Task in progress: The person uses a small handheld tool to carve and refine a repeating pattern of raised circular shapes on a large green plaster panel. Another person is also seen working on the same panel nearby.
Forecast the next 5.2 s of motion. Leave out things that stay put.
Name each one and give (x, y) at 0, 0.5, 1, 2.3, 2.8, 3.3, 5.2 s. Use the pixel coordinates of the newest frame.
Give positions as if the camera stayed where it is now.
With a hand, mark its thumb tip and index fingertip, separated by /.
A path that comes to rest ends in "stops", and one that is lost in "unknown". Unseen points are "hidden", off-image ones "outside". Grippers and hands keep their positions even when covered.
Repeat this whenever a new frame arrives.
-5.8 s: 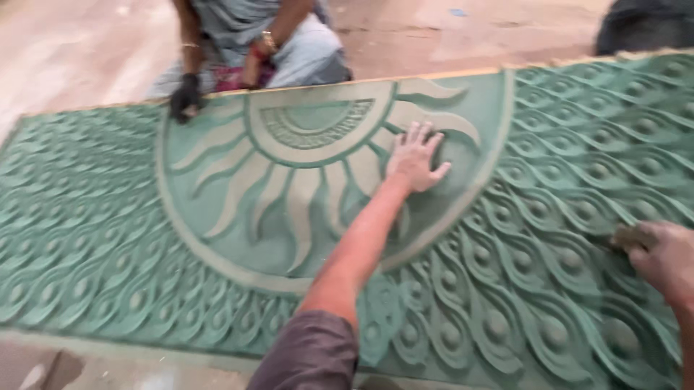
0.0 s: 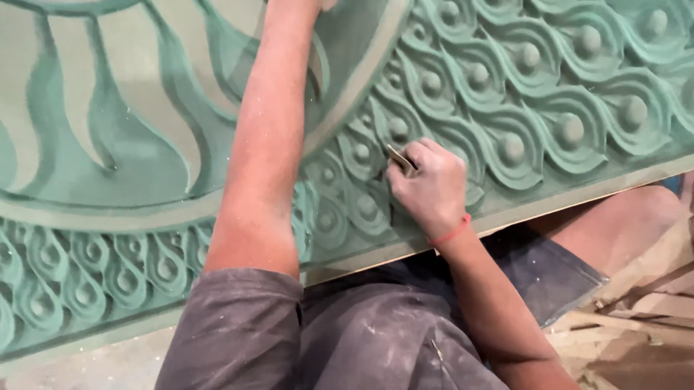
small folded beige sandpaper: (399, 158) (437, 226) (418, 224) outside outside outside outside
right hand: (396, 167)/(407, 171) (433, 225)/(442, 220) (420, 232)/(431, 224) outside outside outside outside

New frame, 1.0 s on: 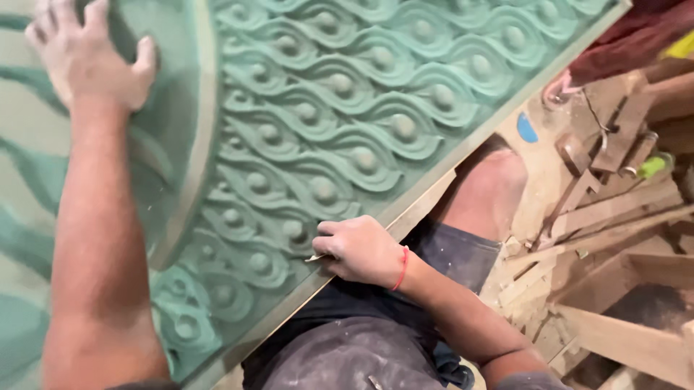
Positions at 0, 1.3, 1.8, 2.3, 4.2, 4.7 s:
small folded beige sandpaper: (318, 257) (533, 60) (530, 70) (534, 63) (530, 78) (533, 69)
left hand: (145, 50)/(103, 17) (68, 83)/(62, 90) (58, 87)/(49, 114) (91, 75)/(57, 44) (101, 73)/(63, 39) (96, 76)/(66, 46)
right hand: (323, 263)/(328, 251) (533, 69)/(534, 70) (527, 76)/(531, 77) (531, 70)/(535, 74) (534, 69)/(541, 75) (533, 70)/(538, 68)

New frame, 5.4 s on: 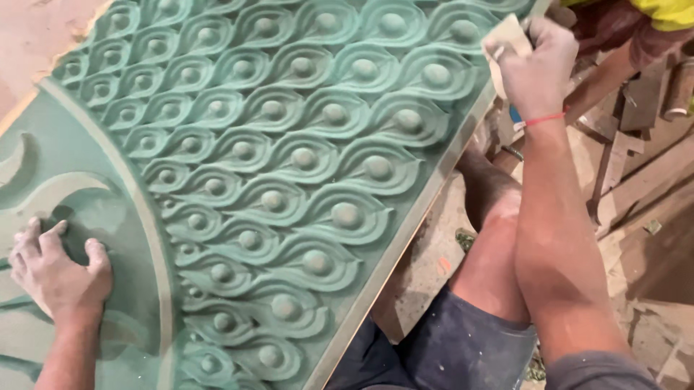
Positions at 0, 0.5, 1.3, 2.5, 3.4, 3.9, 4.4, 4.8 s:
small folded beige sandpaper: (505, 46) (427, 42) (473, 72) (410, 74) (406, 75) (441, 107) (432, 101) (422, 97)
left hand: (92, 249)/(66, 236) (92, 240)/(58, 225) (94, 245)/(71, 233) (96, 251)/(72, 238) (98, 249)/(74, 237) (98, 255)/(77, 235) (102, 234)/(72, 219) (103, 225)/(66, 207)
right hand: (496, 45)/(503, 46) (421, 47)/(428, 38) (460, 70)/(472, 62) (409, 82)/(410, 69) (411, 80)/(408, 72) (429, 118)/(442, 103) (421, 105)/(434, 93) (405, 101)/(421, 89)

